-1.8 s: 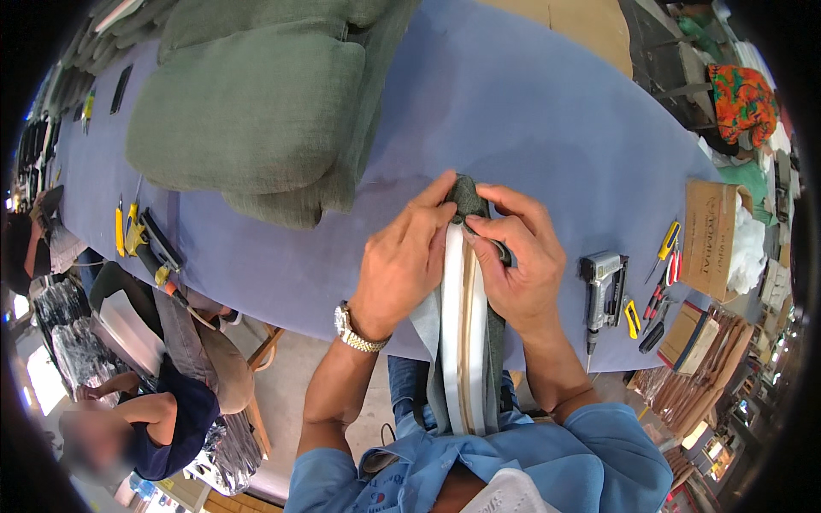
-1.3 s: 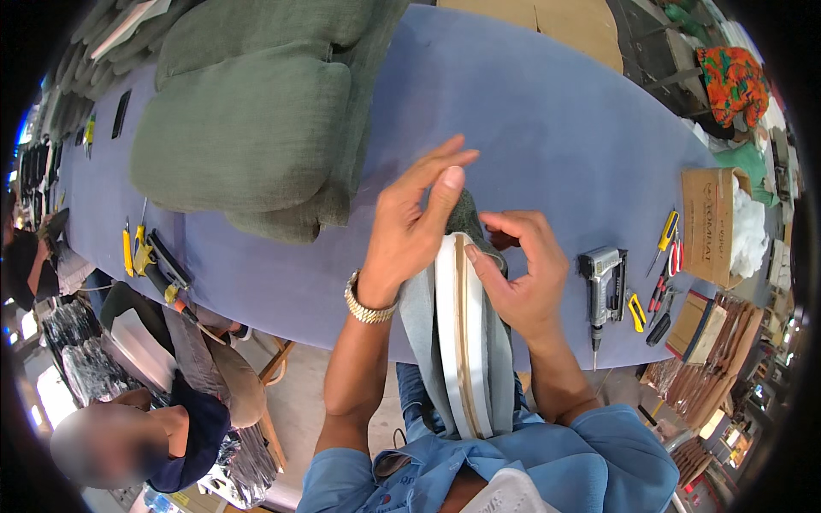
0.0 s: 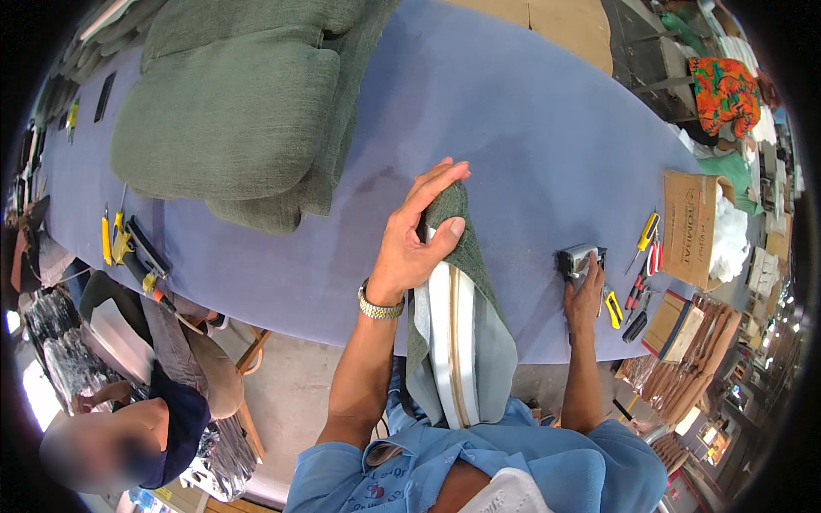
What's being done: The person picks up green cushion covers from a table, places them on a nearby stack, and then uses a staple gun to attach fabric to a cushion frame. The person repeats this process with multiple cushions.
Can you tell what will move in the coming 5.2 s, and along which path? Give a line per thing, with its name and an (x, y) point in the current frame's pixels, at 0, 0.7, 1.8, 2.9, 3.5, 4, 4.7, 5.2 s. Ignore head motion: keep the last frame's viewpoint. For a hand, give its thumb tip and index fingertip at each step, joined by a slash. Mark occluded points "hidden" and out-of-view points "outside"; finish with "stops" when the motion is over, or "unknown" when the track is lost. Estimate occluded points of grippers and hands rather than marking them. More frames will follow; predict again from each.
green fabric-covered cushion: (453, 312) (459, 298) (431, 295) (447, 302) outside (453, 469) (446, 502) (349, 441)
silver pneumatic staple gun: (581, 265) (542, 249) (471, 242) (538, 259) (541, 314) stops
left hand: (467, 224)/(464, 167) (455, 231)/(455, 165) (430, 114)/(479, 162) (401, 118)/(438, 148) outside (473, 503)/(391, 480) (441, 503)/(419, 501) (312, 473)/(291, 456)
right hand: (573, 289)/(595, 253) (532, 278)/(511, 199) (479, 281)/(455, 189) (529, 278)/(527, 223) (659, 351)/(645, 292) (565, 439)/(453, 369) outside/(495, 477) (460, 377)/(431, 355)

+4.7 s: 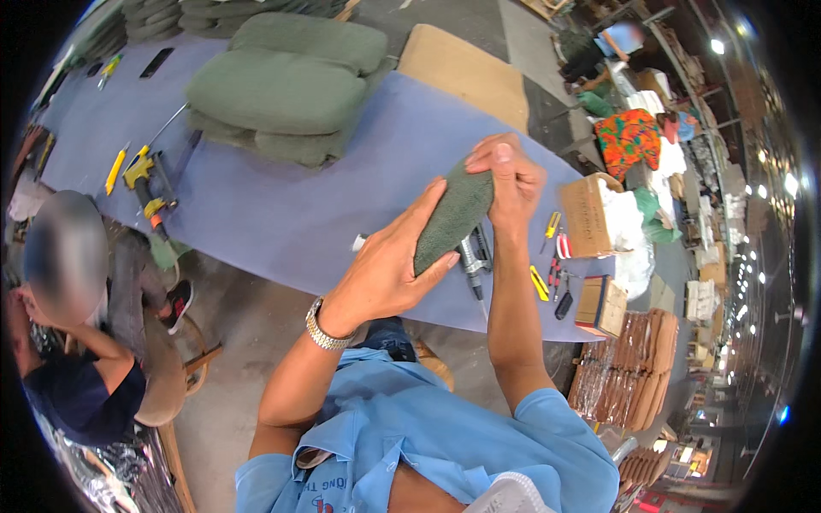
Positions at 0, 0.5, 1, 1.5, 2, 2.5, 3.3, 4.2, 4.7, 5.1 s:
green fabric-covered cushion: (453, 215) (348, 288) (341, 307) (415, 236) (414, 229) (402, 228) (403, 256) (426, 235) (433, 241) (415, 240)
left hand: (447, 261)/(440, 179) (292, 364)/(287, 306) (276, 369)/(266, 333) (290, 273)/(295, 268) (392, 202)/(389, 153) (398, 269)/(371, 186) (380, 168)/(387, 172) (399, 161)/(390, 151) (410, 162)/(399, 150) (384, 153)/(374, 151)
right hand: (494, 147)/(472, 164) (434, 214)/(411, 219) (449, 247)/(430, 247) (543, 246)/(521, 166) (470, 151)/(430, 122) (459, 190)/(430, 153) (395, 166)/(395, 142) (411, 139)/(410, 134) (409, 138)/(410, 139) (389, 137)/(386, 141)

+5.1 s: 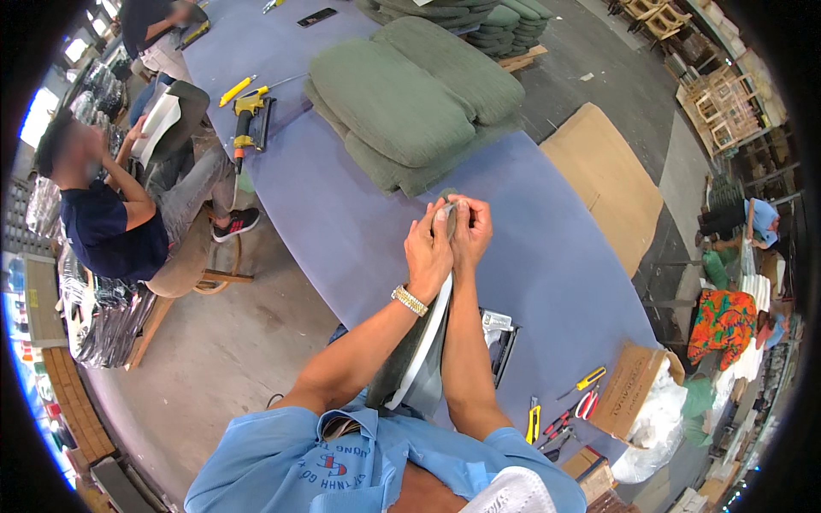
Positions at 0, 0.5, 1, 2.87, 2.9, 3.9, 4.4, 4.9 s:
green fabric-covered cushion: (426, 314) (435, 308) (433, 290) (449, 286) (449, 284) (453, 289) (450, 296) (490, 264)
silver pneumatic staple gun: (498, 341) (498, 341) (498, 341) (510, 244) (510, 243) (510, 237) (504, 236) (531, 303)
left hand: (443, 213)/(441, 206) (453, 231)/(457, 226) (456, 195)/(468, 195) (472, 246)/(484, 201) (472, 247)/(484, 201) (490, 191)/(486, 220) (482, 190)/(478, 219) (524, 122)/(524, 179)
right hand: (462, 199)/(459, 202) (471, 216)/(470, 219) (471, 221)/(471, 225) (514, 270)/(498, 215) (515, 269)/(497, 215) (503, 258)/(490, 205) (501, 250)/(486, 207) (513, 317)/(535, 294)

